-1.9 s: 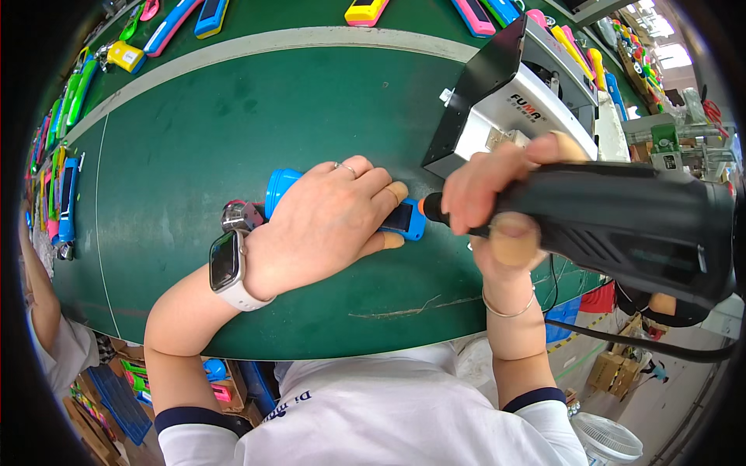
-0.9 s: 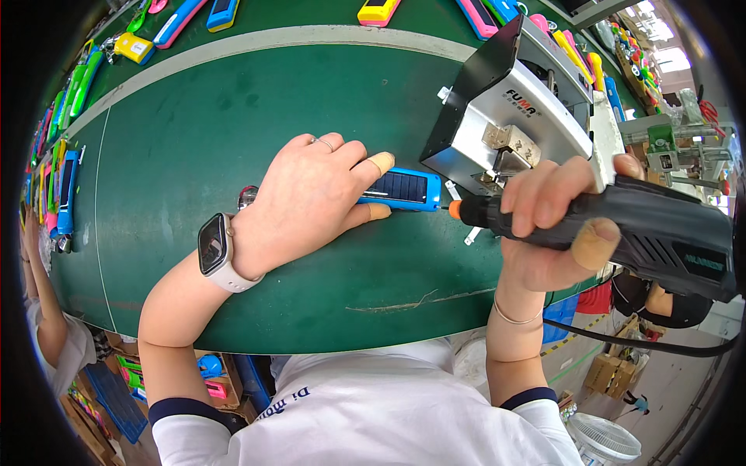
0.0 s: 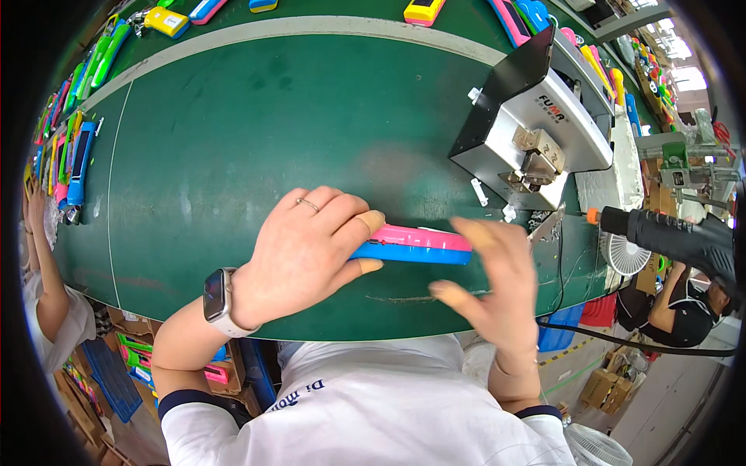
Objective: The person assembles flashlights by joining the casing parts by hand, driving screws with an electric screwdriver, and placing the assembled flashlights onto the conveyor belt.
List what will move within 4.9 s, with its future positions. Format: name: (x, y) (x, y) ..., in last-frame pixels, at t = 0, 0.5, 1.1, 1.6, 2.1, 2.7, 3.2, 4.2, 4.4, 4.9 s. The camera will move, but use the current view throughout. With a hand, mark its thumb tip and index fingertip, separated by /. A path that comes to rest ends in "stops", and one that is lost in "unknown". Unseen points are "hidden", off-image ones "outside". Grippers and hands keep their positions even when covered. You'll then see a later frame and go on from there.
black electric screwdriver: (670, 236) (670, 236) (670, 236) (670, 236) (668, 252) (657, 165) (621, 239) (614, 227) (599, 235) (656, 199)
blue flashlight with pink back: (379, 241) (376, 234) (366, 223) (398, 115) outside stops
pink flashlight with blue back: (207, 9) (207, 9) (207, 9) (207, 9) outside (377, 201) (376, 200) (383, 200) (380, 200) (391, 181)
left hand: (363, 268)/(374, 221) (372, 259)/(377, 217) (368, 248)/(370, 203) (365, 100)/(390, 75) outside (410, 241)/(429, 197) (439, 237)/(450, 209) (396, 240)/(414, 193) (398, 239)/(416, 193) (388, 209)/(406, 160)
right hand: (436, 280)/(460, 234) (405, 254)/(416, 224) (408, 253)/(407, 212) (602, 285)/(651, 286) (664, 264)/(667, 207) (674, 155)/(646, 98) (660, 286)/(640, 154) (660, 321)/(616, 131) (650, 319)/(595, 130) (698, 291)/(687, 139)

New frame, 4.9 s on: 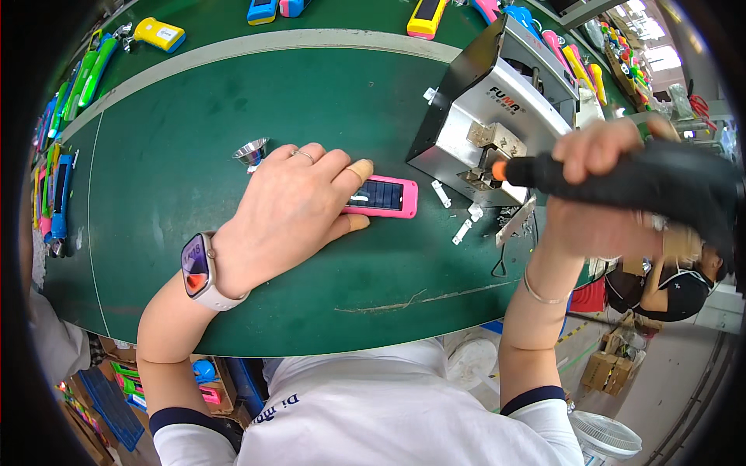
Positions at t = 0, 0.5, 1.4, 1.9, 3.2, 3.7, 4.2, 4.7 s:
black electric screwdriver: (629, 181) (588, 222) (650, 214) (650, 214) (651, 206) (642, 219) (636, 168) (625, 137)
pink flashlight with blue back: (344, 193) (343, 193) (327, 246) (331, 240) outside stops
blue flashlight with yellow back: (159, 34) (159, 34) (159, 34) (159, 34) (173, 18) (240, 135) (300, 210) (314, 223)
left hand: (349, 220)/(361, 169) (352, 218)/(359, 169) (323, 272)/(316, 225) (331, 268)/(320, 224) (204, 34)/(221, 17) (332, 154)/(332, 106) (368, 235)/(372, 190) (367, 254)/(379, 211)
right hand: (686, 274)/(658, 112) (643, 319)/(598, 130) (367, 276)/(379, 222) (356, 254)/(369, 222) (653, 219)/(643, 182) (655, 223)/(637, 166) (672, 202)/(617, 91) (679, 179)/(610, 72)

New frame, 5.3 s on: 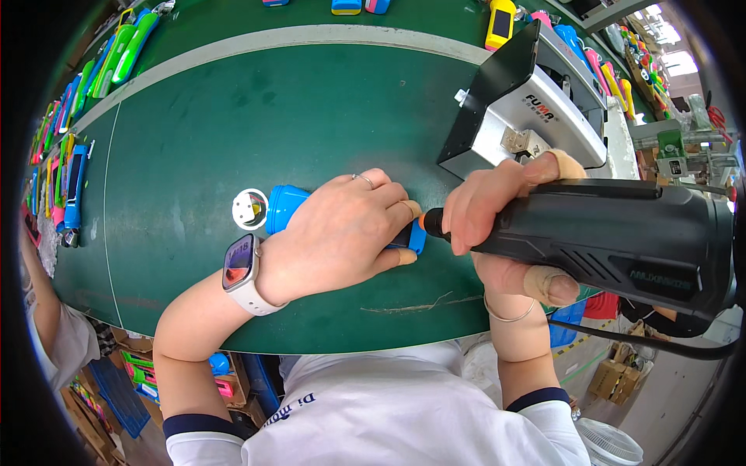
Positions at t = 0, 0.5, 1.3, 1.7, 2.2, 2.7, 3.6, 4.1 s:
black electric screwdriver: (589, 233) (655, 187) (582, 233) (619, 268) (605, 226) (613, 222) (613, 235) (655, 139)
blue flashlight with yellow back: (345, 221) (361, 197) (358, 203) (351, 242) (352, 235) (358, 176) (254, 0) (254, 0)
blue flashlight with green back: (134, 47) (134, 47) (134, 47) (134, 47) (134, 47) (134, 47) (165, 34) (365, 210)
left hand: (398, 259)/(408, 218) (379, 229)/(390, 178) (382, 226)/(381, 178) (346, 262)/(352, 206) (343, 247)/(343, 201) (352, 200)/(351, 160) (168, 45)/(136, 48) (402, 250)/(428, 201)
right hand: (582, 341)/(533, 135) (700, 244)/(672, 123) (570, 285)/(518, 115) (656, 346)/(657, 182) (637, 285)/(600, 144) (630, 274)/(600, 151) (619, 272)/(599, 170) (679, 155)/(635, 85)

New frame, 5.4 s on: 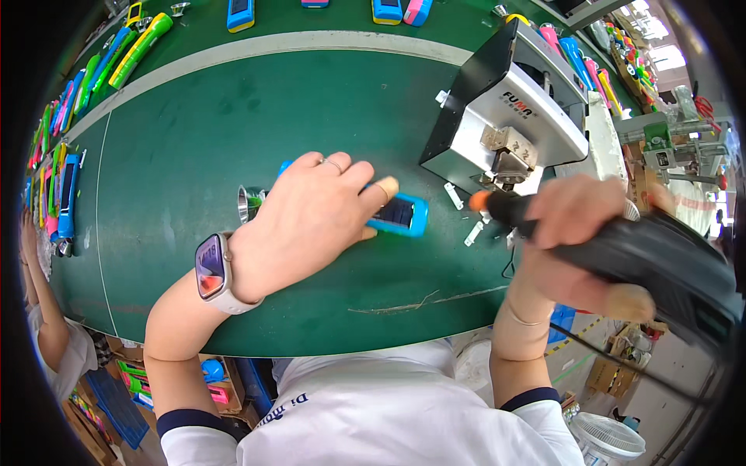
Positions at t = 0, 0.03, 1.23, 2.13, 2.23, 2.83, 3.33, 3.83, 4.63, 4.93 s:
black electric screwdriver: (618, 250) (626, 252) (623, 236) (672, 216) (672, 216) (672, 216) (672, 216) (662, 222) (648, 236) (634, 242)
blue flashlight with green back: (353, 203) (355, 198) (344, 229) (337, 237) (340, 227) (341, 232) (350, 234) (341, 241) (341, 233) (304, 84)
left hand: (365, 234)/(389, 188) (364, 229)/(386, 182) (342, 248)/(352, 199) (352, 259)/(342, 219) (350, 257)/(344, 212) (339, 251)/(337, 210) (330, 252)/(339, 210) (323, 256)/(332, 216) (324, 252)/(330, 216) (279, 70)/(295, 52)
right hand: (635, 326)/(632, 161) (655, 341)/(674, 185) (647, 273)/(639, 162) (378, 251)/(389, 218) (377, 243)/(389, 218) (376, 251)/(366, 212) (578, 263)/(617, 247) (680, 251)/(662, 185) (658, 263)/(643, 190) (647, 273)/(632, 189)

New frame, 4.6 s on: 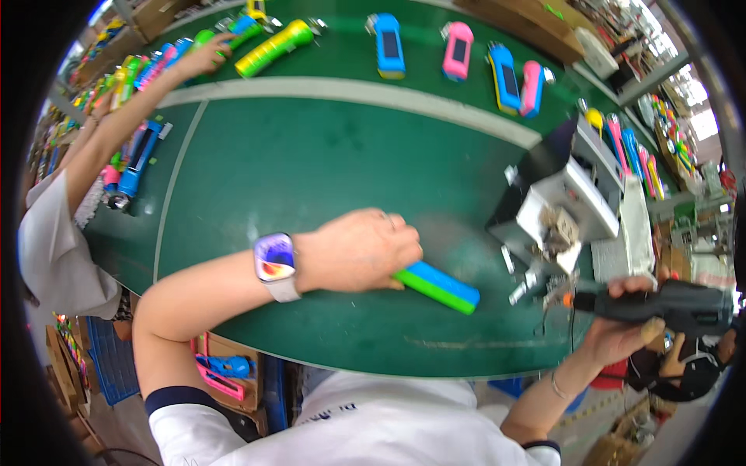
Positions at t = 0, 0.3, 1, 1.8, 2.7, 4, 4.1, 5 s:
black electric screwdriver: (659, 305) (645, 310) (680, 267) (615, 281) (640, 317) (679, 289) stops
blue flashlight with green back: (414, 274) (402, 140) (404, 47) stops
yellow flashlight with green back: (274, 48) (274, 48) (417, 225) (424, 255) (432, 244) (417, 273) stops
left hand: (390, 288)/(405, 258) (381, 121)/(400, 111) (437, 264)/(465, 235) (447, 291)/(463, 257) (425, 271)/(452, 236) (400, 296)/(411, 254) (394, 303)/(403, 262) (401, 294)/(415, 259)
right hand: (664, 327)/(660, 267) (653, 335)/(651, 266) (678, 253)/(682, 198) (604, 281)/(607, 204) (650, 329)/(687, 256) (540, 314)/(560, 283) (496, 335)/(516, 299) (436, 293)/(445, 262)

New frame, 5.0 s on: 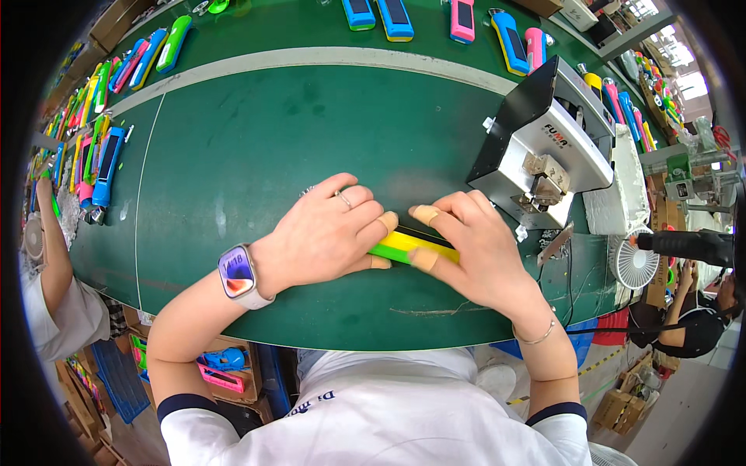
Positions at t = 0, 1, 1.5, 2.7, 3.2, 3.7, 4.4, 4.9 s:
yellow flashlight with green back: (390, 240) (343, 1) stops
yellow and green wired flashlight casing: outside outside outside (279, 214) (226, 216) (188, 249) (176, 231) (263, 207)
left hand: (380, 261)/(389, 221) (282, 17)/outside (242, 13)/(231, 16) (203, 192)/(238, 191) (189, 232)/(227, 193) (193, 260)/(216, 219) (163, 258)/(196, 211) (268, 249)/(260, 194)
right hand: (417, 257)/(424, 220) (457, 307)/(472, 280) (455, 311)/(464, 288) (328, 186)/(308, 190) (280, 184)/(257, 175) (238, 248)/(229, 220) (269, 265)/(249, 249) (313, 231)/(296, 194)

